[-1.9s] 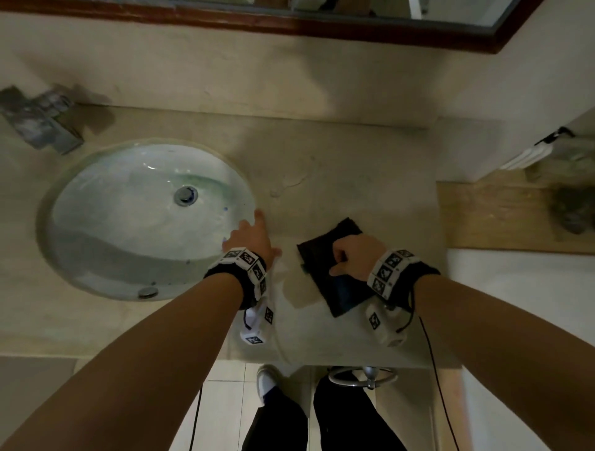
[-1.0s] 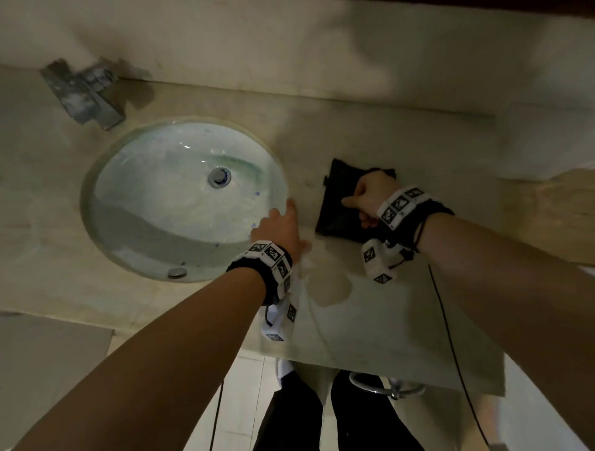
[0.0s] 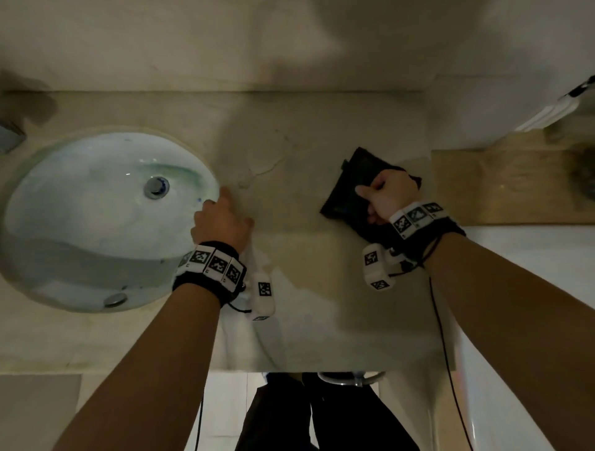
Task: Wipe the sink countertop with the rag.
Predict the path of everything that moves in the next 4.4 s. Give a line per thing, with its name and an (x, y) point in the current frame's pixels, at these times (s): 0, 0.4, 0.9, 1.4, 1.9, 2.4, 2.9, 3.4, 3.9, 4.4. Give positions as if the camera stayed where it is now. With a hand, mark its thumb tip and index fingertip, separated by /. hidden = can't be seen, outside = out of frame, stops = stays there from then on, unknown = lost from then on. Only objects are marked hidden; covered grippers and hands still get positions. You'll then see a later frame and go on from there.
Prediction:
black folded rag: (368, 196) (356, 135) (346, 234) (338, 155) (335, 203) (330, 237) (316, 217) (287, 136) (322, 217) (297, 143)
right hand: (356, 187)/(369, 194) (347, 128)/(359, 135) (331, 234)/(346, 235) (331, 149)/(341, 153) (319, 204)/(337, 204) (317, 241)/(332, 233) (303, 222)/(308, 214) (276, 136)/(283, 134) (316, 224)/(319, 220) (287, 144)/(293, 143)

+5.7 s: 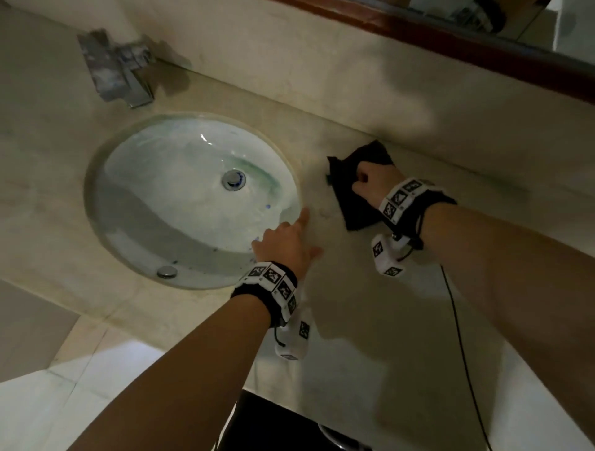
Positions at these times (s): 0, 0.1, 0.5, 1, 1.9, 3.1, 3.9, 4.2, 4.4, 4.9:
black folded rag: (363, 184) (363, 183) (342, 257) (317, 207) (336, 268) (339, 248) (323, 188) (306, 148) (314, 174) (325, 189)
left hand: (321, 246)/(305, 205) (321, 246)/(304, 206) (293, 254)/(290, 243) (296, 259)/(288, 248) (282, 259)/(284, 255) (300, 255)/(282, 258) (268, 173)/(270, 157) (256, 157)/(267, 132) stops
right hand: (353, 184)/(363, 186) (352, 185)/(362, 186) (329, 264)/(338, 262) (308, 208)/(313, 207) (321, 275)/(327, 269) (326, 251)/(335, 251) (308, 187)/(316, 186) (294, 143)/(302, 146) (299, 174)/(307, 173) (309, 189)/(318, 188)

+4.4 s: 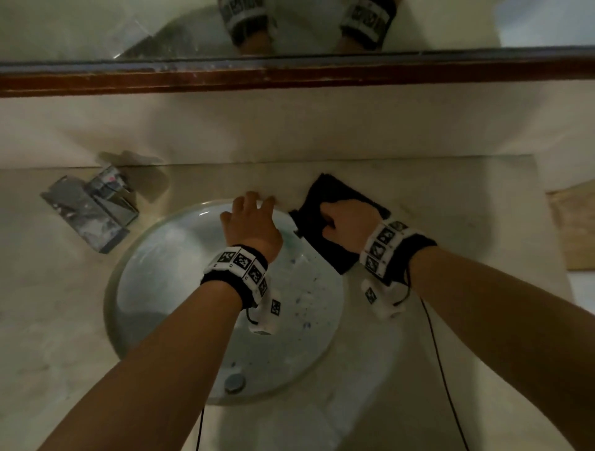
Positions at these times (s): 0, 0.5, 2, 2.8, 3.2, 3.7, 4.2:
black folded rag: (337, 222) (355, 233) (318, 187) (383, 217) (356, 223) (318, 203) (245, 191)
left hand: (272, 229)/(271, 196) (272, 224)/(271, 196) (274, 227)/(270, 194) (258, 250)/(239, 226) (195, 280)/(178, 253) (126, 260)/(104, 248) (109, 256)/(106, 242)
right hand: (322, 227)/(331, 224) (339, 238)/(348, 234) (307, 182)/(313, 176) (367, 221)/(369, 205) (335, 233)/(335, 206) (287, 222)/(286, 183) (223, 215)/(212, 177)

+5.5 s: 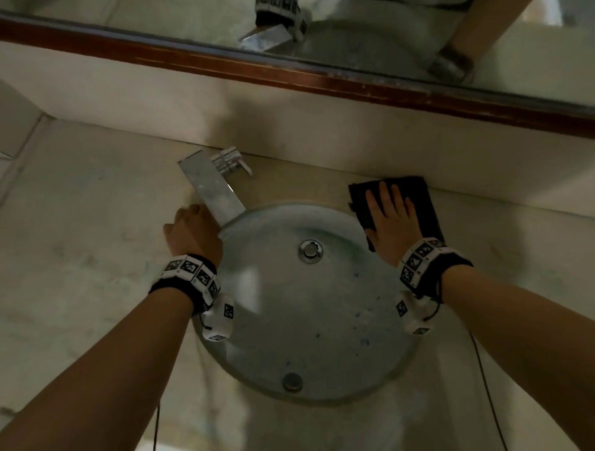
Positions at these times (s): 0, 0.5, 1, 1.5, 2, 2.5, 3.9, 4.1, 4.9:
black folded rag: (396, 213) (350, 199) (287, 184) (355, 204) (471, 252) (456, 245) (492, 248) (466, 230) outside
left hand: (211, 229)/(205, 221) (211, 233)/(211, 211) (208, 231)/(213, 212) (225, 235)/(214, 219) (338, 250)/(333, 221) (347, 234)/(353, 202) (430, 266)/(419, 234) (428, 266)/(417, 233) (434, 268)/(422, 233)
right hand: (366, 228)/(370, 191) (323, 220)/(323, 182) (265, 212)/(254, 176) (331, 224)/(326, 188) (440, 249)/(447, 221) (437, 245)/(442, 236) (477, 241)/(481, 228) (451, 223)/(454, 213) outside

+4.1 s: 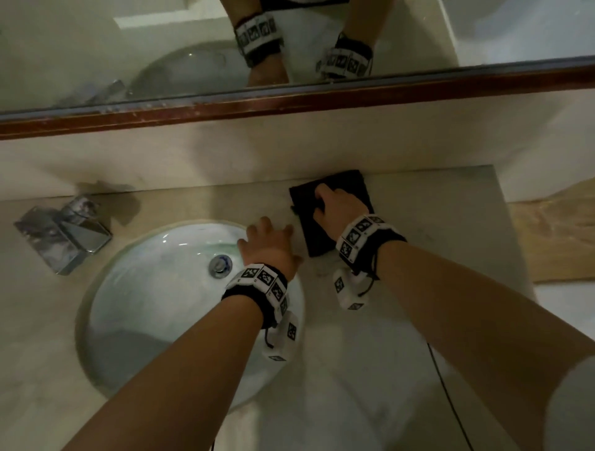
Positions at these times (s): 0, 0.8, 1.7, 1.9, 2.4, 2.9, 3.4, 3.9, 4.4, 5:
black folded rag: (333, 211) (471, 207) (371, 279) (468, 284) (397, 356) (463, 402) (340, 411) (454, 428) outside outside
left hand: (301, 255)/(289, 226) (305, 256)/(292, 224) (315, 303)/(305, 264) (327, 329)/(319, 286) (313, 400)/(307, 359) (305, 441)/(283, 395) (302, 440)/(284, 400) outside/(306, 406) outside/(302, 424) (224, 450)/(225, 432)
right hand: (315, 208)/(320, 198) (460, 197)/(465, 191) (357, 280)/(358, 268) (451, 278)/(454, 270) (380, 352)/(383, 346) (445, 395)/(447, 382) (324, 407)/(326, 396) (436, 422)/(439, 413) (549, 450)/(553, 444) outside/(370, 446)

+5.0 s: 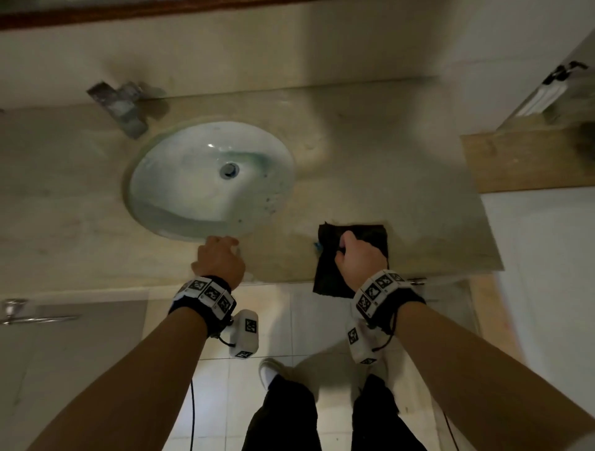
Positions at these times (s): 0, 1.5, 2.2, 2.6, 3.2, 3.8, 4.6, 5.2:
black folded rag: (352, 259) (255, 268) (131, 275) (99, 274) (213, 268) (120, 273) (194, 273) (124, 269)
left hand: (238, 247)/(237, 244) (278, 276)/(275, 250) (147, 281)/(146, 259) (122, 280)/(117, 258) (229, 286)/(239, 260) (136, 276)/(144, 260) (203, 288)/(219, 267) (142, 274)/(147, 253)
right hand: (339, 249)/(343, 248) (301, 258)/(298, 236) (245, 274)/(267, 239) (241, 274)/(265, 239) (243, 275)/(272, 234) stops

